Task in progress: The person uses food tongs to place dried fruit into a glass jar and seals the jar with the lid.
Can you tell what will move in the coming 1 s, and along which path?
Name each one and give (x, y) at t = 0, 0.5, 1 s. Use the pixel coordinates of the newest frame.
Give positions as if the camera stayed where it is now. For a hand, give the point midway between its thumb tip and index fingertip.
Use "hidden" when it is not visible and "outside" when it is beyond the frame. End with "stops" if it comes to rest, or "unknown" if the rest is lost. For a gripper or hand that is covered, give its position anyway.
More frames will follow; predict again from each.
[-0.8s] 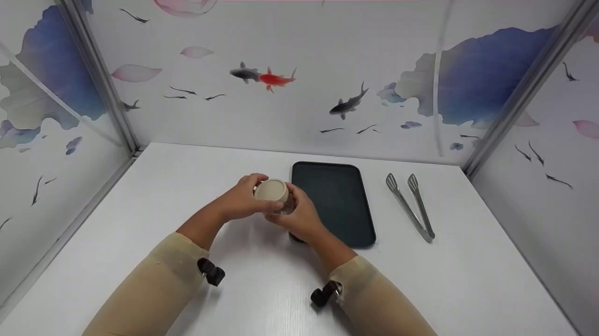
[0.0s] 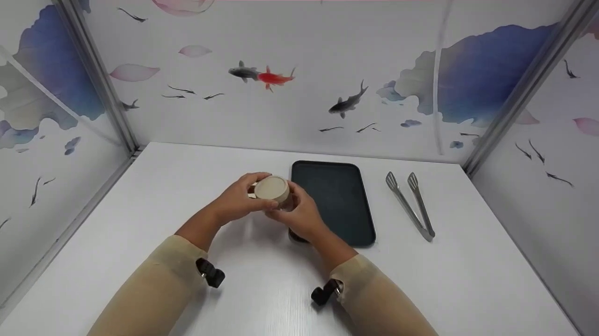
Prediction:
left hand: (280, 189) (273, 191) (271, 198)

